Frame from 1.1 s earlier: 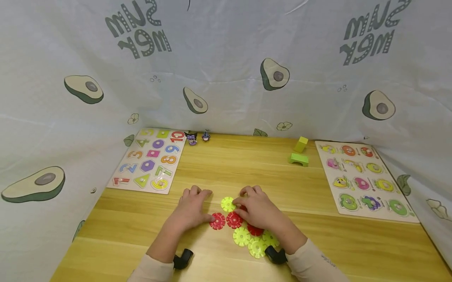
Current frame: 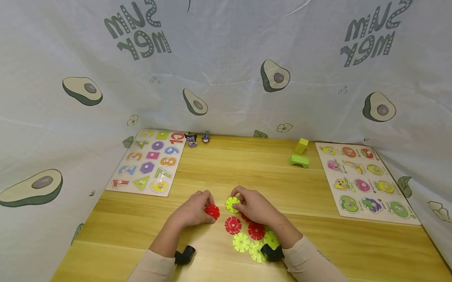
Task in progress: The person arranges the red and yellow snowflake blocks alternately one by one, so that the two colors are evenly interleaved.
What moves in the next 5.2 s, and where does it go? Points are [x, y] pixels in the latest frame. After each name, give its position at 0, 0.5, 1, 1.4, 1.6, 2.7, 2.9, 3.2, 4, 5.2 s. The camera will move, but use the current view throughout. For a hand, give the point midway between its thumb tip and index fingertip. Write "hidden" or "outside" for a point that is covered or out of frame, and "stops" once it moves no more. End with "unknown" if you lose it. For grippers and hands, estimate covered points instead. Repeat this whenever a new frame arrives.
red snowflake block: [212, 211] [214, 200] [190, 169] stops
yellow snowflake block: [232, 204] [238, 201] [242, 192] [224, 184] [216, 180] [201, 169] stops
red snowflake block: [233, 225] [233, 225] [233, 225] [233, 225] [233, 225] [233, 225] [233, 225] [233, 225] [233, 225] [217, 186]
left hand: [222, 214] [221, 196] [196, 166] [197, 171] [196, 171] [195, 168] [196, 167] [208, 168] [212, 168] [212, 169]
right hand: [240, 204] [244, 200] [249, 192] [230, 183] [221, 179] [209, 168] [210, 166] [221, 171] [240, 227] [225, 184]

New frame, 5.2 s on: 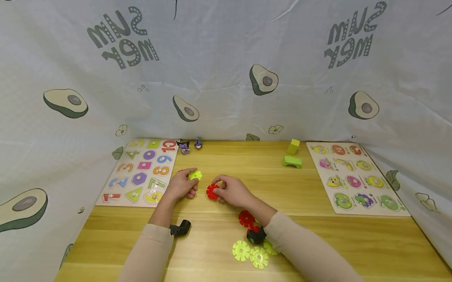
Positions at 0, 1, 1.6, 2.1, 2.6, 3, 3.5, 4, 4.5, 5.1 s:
red snowflake block: [213, 192] [208, 175] stops
yellow snowflake block: [241, 251] [241, 251] [241, 251] [241, 251] [241, 251] [241, 251] [237, 243] [227, 192] [223, 177] [221, 177]
left hand: [206, 175] [206, 175] [209, 175] [219, 175] stops
right hand: [221, 189] [218, 173] [220, 173] [242, 204] [247, 249] [248, 256] [244, 244] [236, 190] [233, 175] [233, 174]

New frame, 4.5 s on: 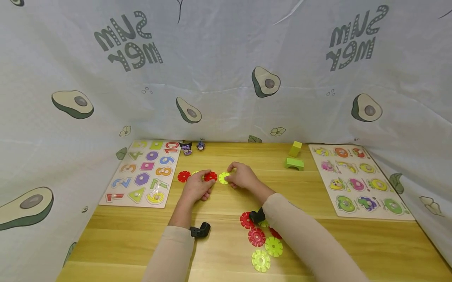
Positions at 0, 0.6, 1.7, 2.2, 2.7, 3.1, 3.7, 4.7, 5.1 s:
red snowflake block: [246, 220] [246, 220] [246, 220] [250, 220] [247, 203] [242, 180] stops
left hand: [221, 176] [223, 178] [235, 178] [235, 179] [235, 179] [235, 179] [235, 179] [250, 179] [250, 180]
right hand: [235, 176] [234, 176] [255, 218] [257, 220] [253, 200] [249, 178] [247, 175] [268, 216] [271, 222]

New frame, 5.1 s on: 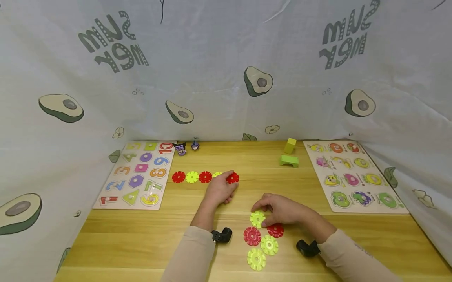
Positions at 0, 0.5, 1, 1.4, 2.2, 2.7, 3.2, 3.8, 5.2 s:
yellow snowflake block: [258, 219] [257, 217] [257, 213] [249, 187] [244, 178] stops
red snowflake block: [252, 236] [252, 236] [252, 236] [252, 236] [252, 236] [252, 236] [252, 236] [252, 235] [260, 179]
left hand: [244, 178] [244, 179] [244, 179] [244, 179] [244, 179] [253, 179] stops
right hand: [265, 220] [266, 219] [265, 211] [258, 186] [255, 175] [260, 195] [259, 232] [259, 237] [271, 176]

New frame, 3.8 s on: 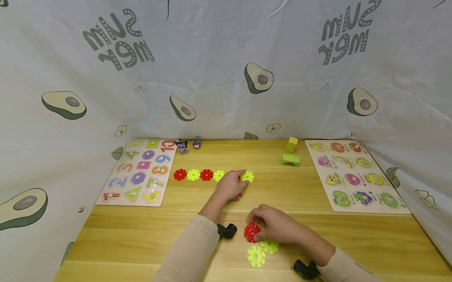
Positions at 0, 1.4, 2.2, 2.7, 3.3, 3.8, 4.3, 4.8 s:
red snowflake block: [252, 233] [261, 177] stops
yellow snowflake block: [270, 246] [270, 246] [270, 246] [270, 246] [269, 244] [271, 245] [275, 206] [277, 178]
left hand: [257, 177] [257, 177] [258, 177] [275, 179] stops
right hand: [260, 234] [272, 174] [272, 176] [277, 216] [277, 246] [280, 246] [283, 202] [288, 176]

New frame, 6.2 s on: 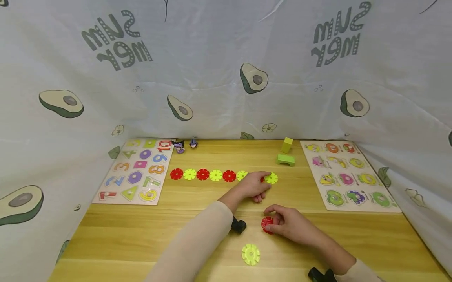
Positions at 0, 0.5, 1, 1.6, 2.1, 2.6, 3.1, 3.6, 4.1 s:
red snowflake block: [269, 225] [271, 228] [283, 194] [284, 178] stops
yellow snowflake block: [251, 254] [251, 254] [251, 254] [251, 254] [251, 254] [251, 254] [252, 257] [273, 248] [300, 180]
left hand: [281, 182] [281, 181] [281, 181] [281, 181] [283, 179] [294, 178] stops
right hand: [273, 223] [277, 228] [293, 191] [298, 178] [288, 196] [262, 256] [263, 259] [285, 243] [312, 178]

